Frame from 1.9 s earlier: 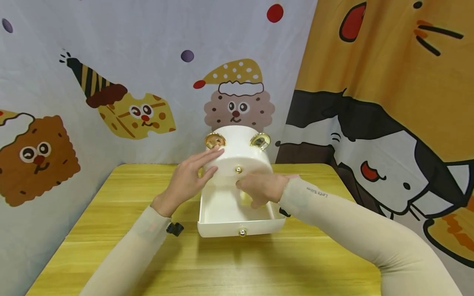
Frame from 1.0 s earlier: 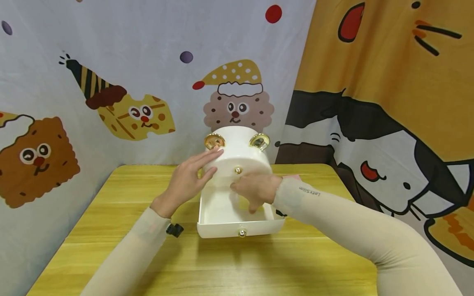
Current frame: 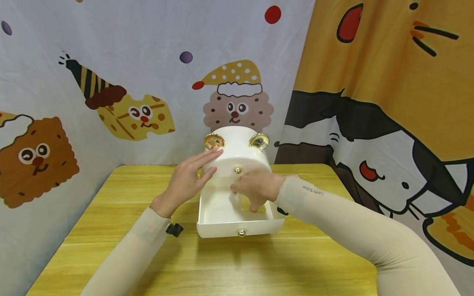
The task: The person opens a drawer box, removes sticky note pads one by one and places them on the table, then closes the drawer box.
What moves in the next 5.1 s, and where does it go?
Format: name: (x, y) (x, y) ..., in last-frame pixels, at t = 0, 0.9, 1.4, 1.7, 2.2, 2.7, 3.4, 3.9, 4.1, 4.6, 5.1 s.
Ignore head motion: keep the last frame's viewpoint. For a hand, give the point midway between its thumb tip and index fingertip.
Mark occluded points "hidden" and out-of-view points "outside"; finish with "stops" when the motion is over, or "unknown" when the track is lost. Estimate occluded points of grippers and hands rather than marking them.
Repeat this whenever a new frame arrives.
yellow sticky note pad: (244, 203) (244, 204) (244, 202) (246, 200) (251, 197) (257, 194) (268, 189) (275, 187) (277, 187) (285, 186) (290, 187)
right hand: (246, 202) (246, 208) (244, 207) (245, 205) (249, 202) (253, 199) (262, 194) (270, 191) (273, 191) (280, 188) (285, 189)

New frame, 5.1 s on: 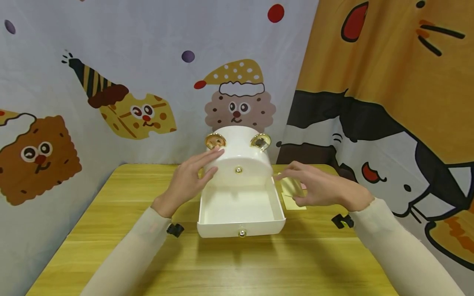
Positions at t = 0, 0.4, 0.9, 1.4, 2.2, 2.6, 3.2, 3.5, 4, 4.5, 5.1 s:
yellow sticky note pad: (291, 188) (295, 191) (296, 193) (300, 195) (303, 199) (305, 200) (306, 206) (308, 211) (309, 217) stops
right hand: (287, 189) (290, 192) (292, 193) (295, 196) (300, 202) (301, 203) (303, 209) (306, 214) (306, 221) (309, 223) (310, 225)

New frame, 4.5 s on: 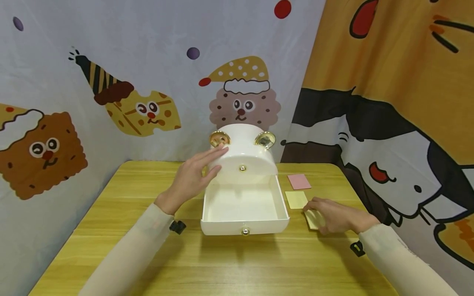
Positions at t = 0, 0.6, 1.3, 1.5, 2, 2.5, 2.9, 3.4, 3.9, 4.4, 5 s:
right hand: (313, 222) (314, 224) (314, 225) (313, 224) (311, 216) (305, 210) (300, 208) (296, 202) (286, 205) (279, 213) (269, 223)

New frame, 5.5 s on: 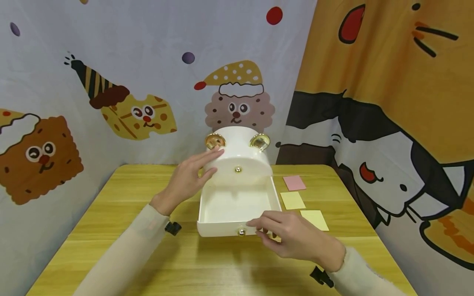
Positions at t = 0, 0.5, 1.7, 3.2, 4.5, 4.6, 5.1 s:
white rectangular drawer with gold knob: (240, 212) (240, 212) (239, 212) (240, 202) (239, 188) stops
right hand: (254, 233) (250, 234) (243, 236) (243, 222) (239, 201) stops

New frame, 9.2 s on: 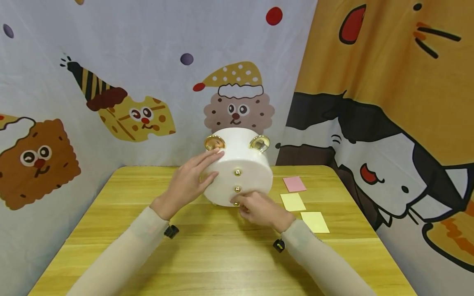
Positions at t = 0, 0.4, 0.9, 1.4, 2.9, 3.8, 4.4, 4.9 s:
white rounded drawer with gold knob: (236, 202) (236, 202) (236, 202) (236, 202) (236, 206) (236, 210) (237, 213) (237, 215)
right hand: (238, 208) (236, 207) (236, 207) (236, 207) (237, 218) (237, 226) (238, 231) (239, 235)

